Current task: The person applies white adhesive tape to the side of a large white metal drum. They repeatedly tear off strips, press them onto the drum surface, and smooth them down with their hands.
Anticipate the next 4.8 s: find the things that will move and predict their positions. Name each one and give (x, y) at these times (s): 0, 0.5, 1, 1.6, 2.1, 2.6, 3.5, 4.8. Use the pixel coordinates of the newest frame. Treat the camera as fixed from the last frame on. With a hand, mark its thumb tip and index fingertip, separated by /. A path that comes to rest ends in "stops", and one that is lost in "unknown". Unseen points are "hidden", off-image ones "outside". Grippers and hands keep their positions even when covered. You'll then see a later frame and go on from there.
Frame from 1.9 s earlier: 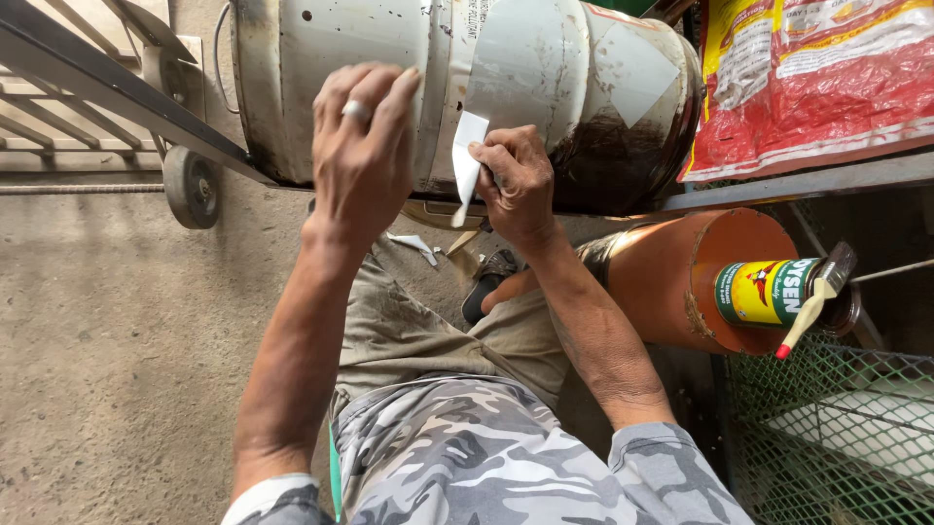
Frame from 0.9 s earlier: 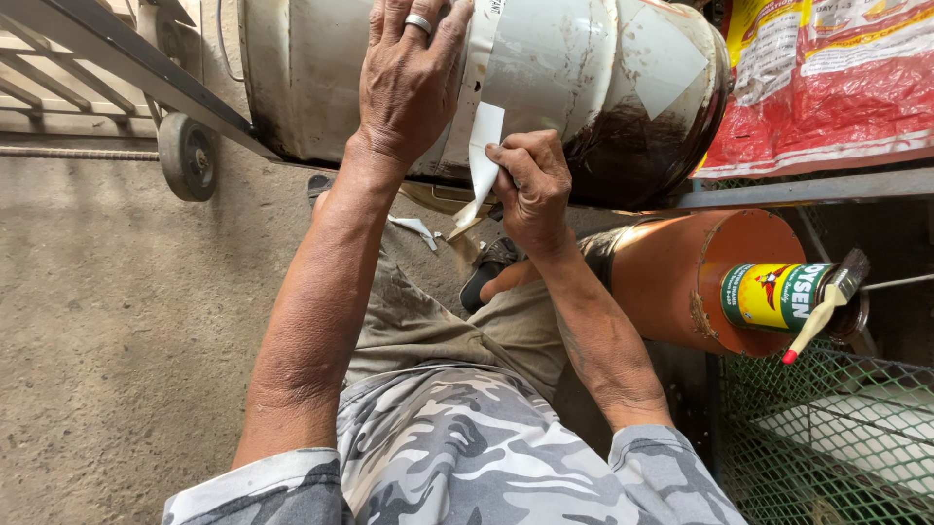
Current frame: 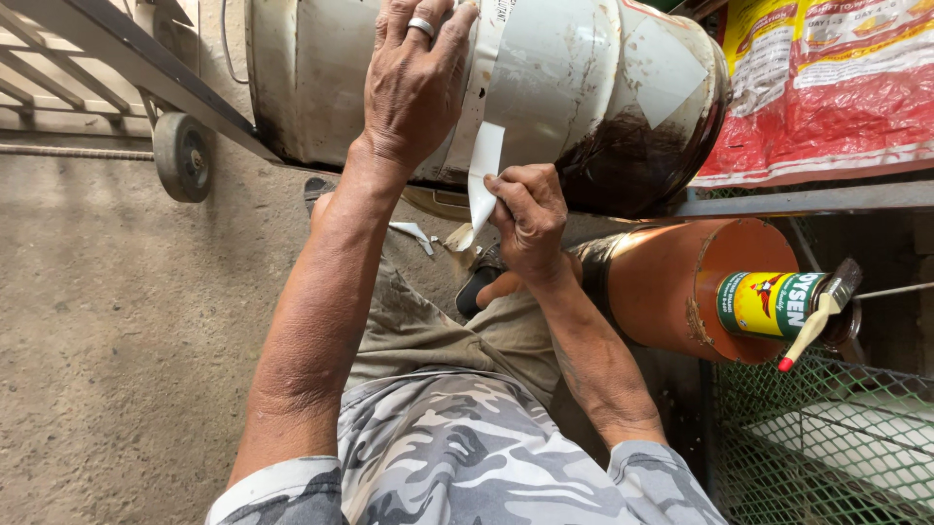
white tape strip: (483, 178) (480, 186) (475, 190) (472, 197) (468, 202) (466, 208) (474, 195) (469, 186)
left hand: (454, 46)/(467, 5) (464, 40)/(472, 5) (464, 38)/outside (466, 36)/outside (460, 35)/outside (463, 31)/outside (476, 198)/(457, 195) (468, 194)/(458, 205)
right hand: (488, 192)/(488, 183) (486, 204)/(483, 191) (478, 213)/(475, 200) (473, 225)/(469, 211) (469, 233)/(464, 219) (468, 243)/(464, 229) (468, 264)/(469, 254) (540, 116)/(538, 46)

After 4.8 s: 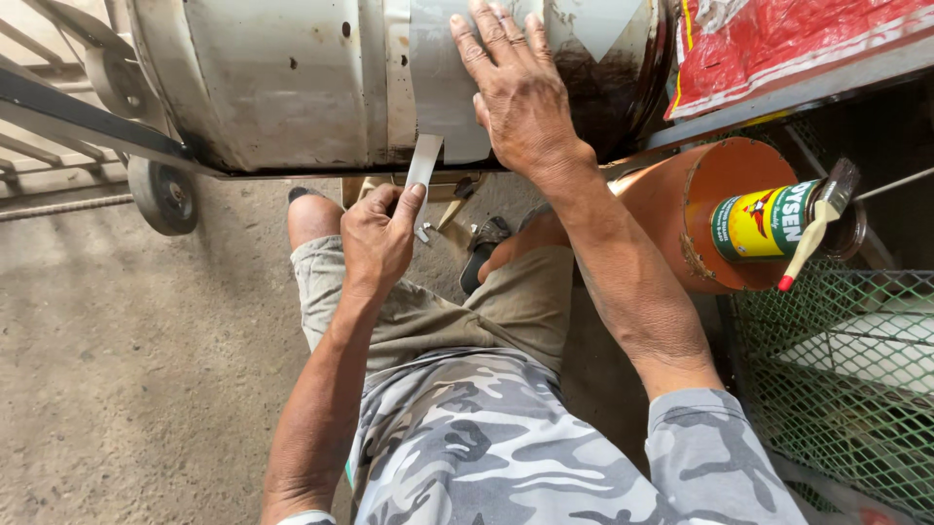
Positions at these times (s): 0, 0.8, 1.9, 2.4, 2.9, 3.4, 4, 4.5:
white tape strip: (420, 172) (419, 180) (414, 199) (415, 204) (416, 210) (416, 214) (425, 214) (427, 202)
left hand: (418, 180)/(415, 193) (415, 201)/(415, 212) (406, 230)/(407, 245) (405, 238)/(406, 253) (405, 246)/(407, 263) (408, 250)/(411, 267) (427, 243)/(431, 252) (425, 236)/(429, 247)
right hand: (480, 84)/(456, 10) (485, 80)/(467, 21) (483, 88)/(464, 29) (483, 90)/(466, 32) (485, 89)/(466, 39) (484, 85)/(464, 34) (484, 80)/(456, 24) (482, 135)/(464, 100)

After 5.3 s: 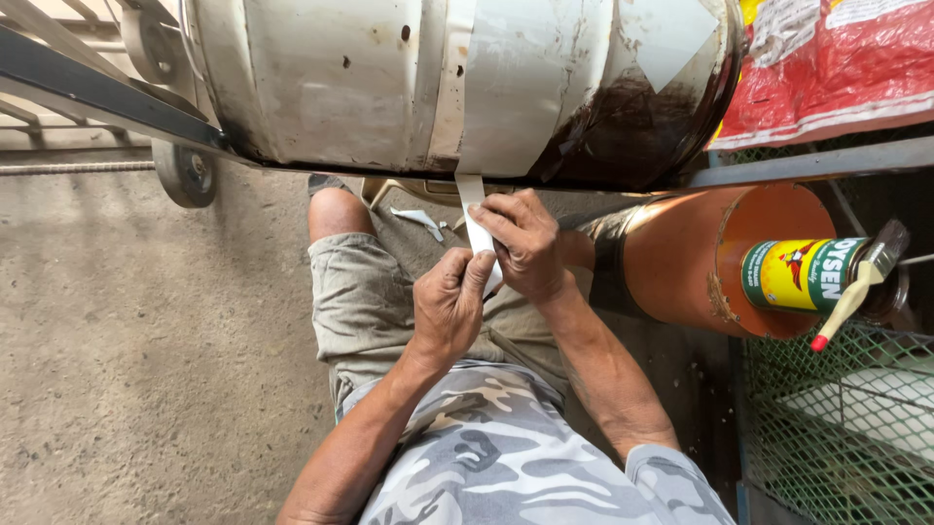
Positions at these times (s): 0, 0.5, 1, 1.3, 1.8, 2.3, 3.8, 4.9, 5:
white tape strip: (479, 233) (477, 236) (476, 214) (488, 208) (488, 210) (493, 205) (508, 201) (521, 199) (526, 199)
left hand: (487, 252)/(488, 262) (470, 272)/(469, 265) (449, 122)/(407, 60) (448, 133)/(402, 43) (446, 129)/(398, 48) (440, 135)/(391, 54) stops
right hand: (474, 224)/(472, 203) (481, 224)/(474, 200) (485, 229)/(481, 199) (514, 217)/(489, 197) (502, 221)/(495, 201) (507, 217)/(503, 202) (532, 212)/(522, 201) (550, 216)/(539, 199) (556, 216)/(544, 198)

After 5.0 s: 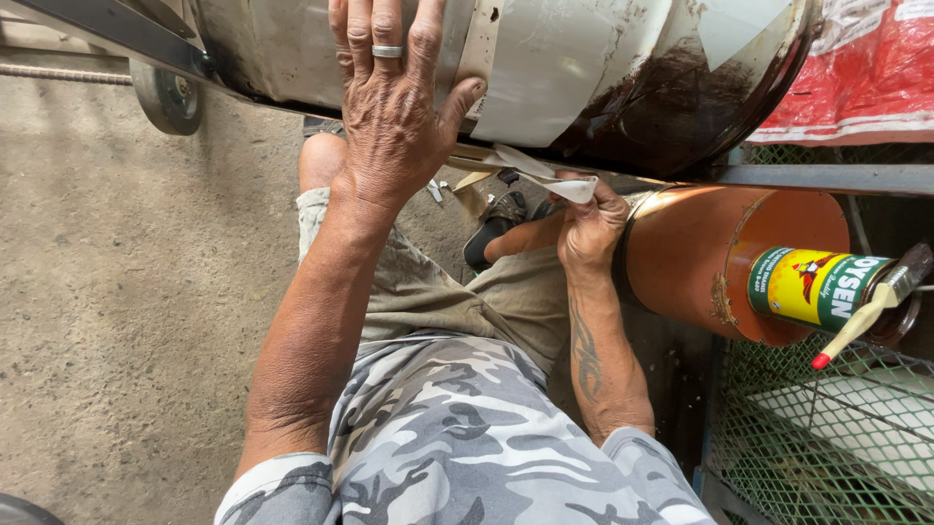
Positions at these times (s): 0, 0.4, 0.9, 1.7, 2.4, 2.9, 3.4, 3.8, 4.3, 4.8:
white tape strip: (552, 178) (602, 192) (591, 221) (518, 235) (502, 226) (490, 249) (491, 255) (497, 249) (487, 242) (515, 249)
left hand: (469, 99)/outside (464, 99)/(427, 1) (431, 86)/(413, 16) (521, 254)/(505, 212) (483, 238)/(482, 221) (481, 276)/(490, 250) (492, 268)/(482, 257) (493, 289)/(483, 277) (483, 241)/(480, 211) (531, 307)/(518, 256)
right hand: (582, 200)/(570, 179) (624, 212)/(622, 194) (629, 240)/(610, 222) (539, 240)/(511, 234) (517, 235)/(504, 246) (506, 264)/(505, 276) (509, 243)/(492, 246) (499, 228)/(487, 224) (504, 253)/(485, 210) (529, 214)/(506, 195)

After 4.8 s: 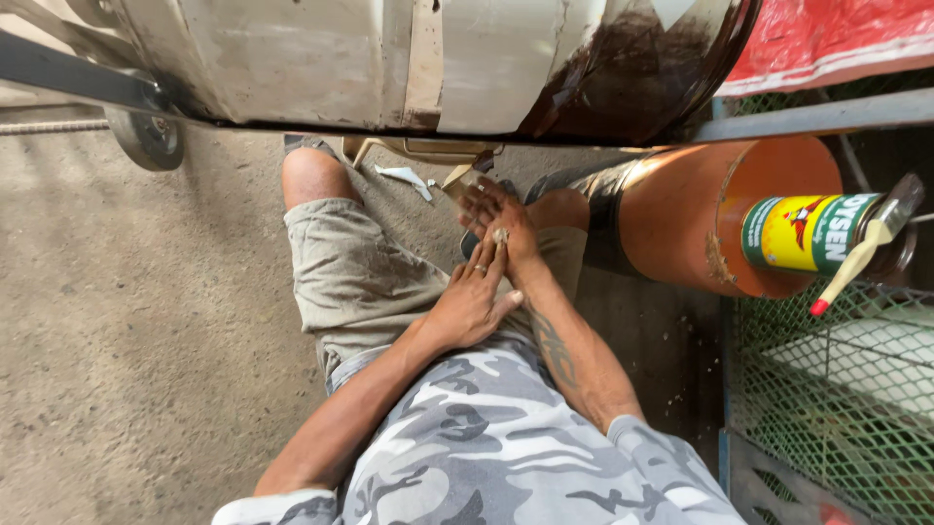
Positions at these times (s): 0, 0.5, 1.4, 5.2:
white tape strip: (499, 236) (478, 241) hidden hidden
left hand: (520, 293)/(501, 242) (479, 248)/(466, 234) (474, 246)/(471, 213) unknown
right hand: (511, 199)/(486, 182) (517, 200)/(457, 184) (541, 188)/(523, 169) (467, 44)/outside

